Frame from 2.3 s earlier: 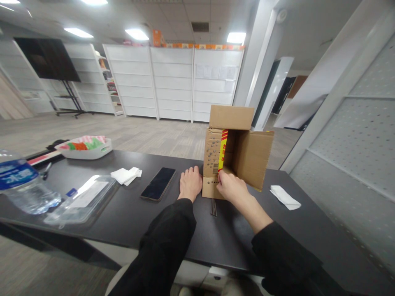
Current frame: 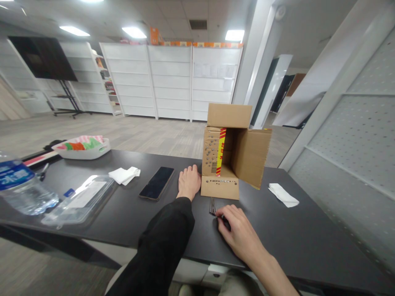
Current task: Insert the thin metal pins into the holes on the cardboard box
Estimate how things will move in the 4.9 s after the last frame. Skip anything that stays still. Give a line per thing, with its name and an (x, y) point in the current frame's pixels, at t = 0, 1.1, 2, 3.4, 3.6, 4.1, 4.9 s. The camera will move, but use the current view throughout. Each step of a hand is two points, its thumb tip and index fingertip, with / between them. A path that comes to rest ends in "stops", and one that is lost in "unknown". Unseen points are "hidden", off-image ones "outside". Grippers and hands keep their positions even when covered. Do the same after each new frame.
right hand: (222, 219)/(216, 220) (221, 213)/(216, 213) (222, 184)/(219, 181) stops

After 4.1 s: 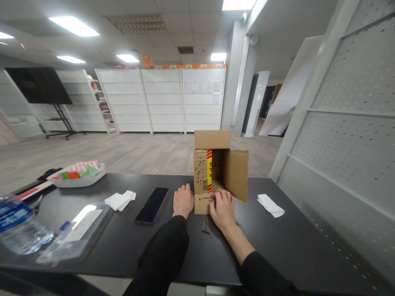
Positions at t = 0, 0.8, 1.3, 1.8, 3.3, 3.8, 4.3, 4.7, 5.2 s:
thin metal pin: hidden hidden hidden hidden (212, 195) (212, 196) (216, 201) (217, 211) (213, 226)
right hand: (215, 200)/(212, 199) (215, 201)/(212, 199) (216, 200)/(212, 198) (215, 200)/(212, 199) (214, 198)/(212, 196) (216, 199)/(212, 194) (220, 205)/(217, 205) (220, 222)/(220, 224) (216, 235)/(215, 240)

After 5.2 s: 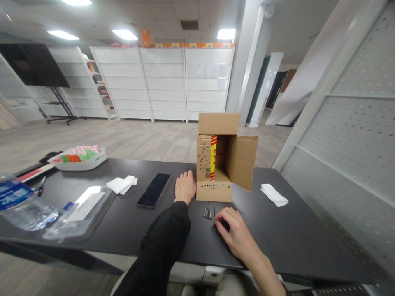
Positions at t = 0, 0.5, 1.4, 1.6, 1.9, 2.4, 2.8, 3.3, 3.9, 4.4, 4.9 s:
right hand: (217, 221)/(217, 226) (216, 221)/(213, 225) (214, 220)/(212, 222) (215, 220)/(212, 222) (215, 219)/(211, 221) (215, 217)/(211, 218) (221, 196)/(217, 196) (219, 188)/(215, 183) (219, 189)/(216, 183) stops

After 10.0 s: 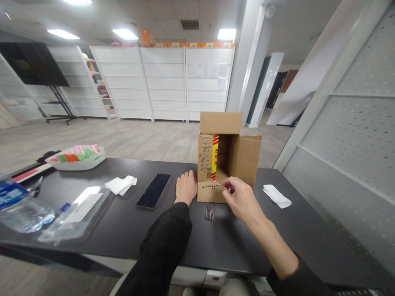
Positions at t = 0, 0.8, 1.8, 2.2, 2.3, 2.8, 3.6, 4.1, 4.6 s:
thin metal pin: (220, 183) (216, 214) stops
right hand: (226, 189)/(222, 189) (223, 221)/(220, 225) (220, 223)/(215, 227) (218, 223)/(215, 226) (218, 223)/(215, 225) (217, 220)/(215, 224) (217, 220)/(216, 222) (221, 194)/(219, 194) (222, 188)/(219, 187)

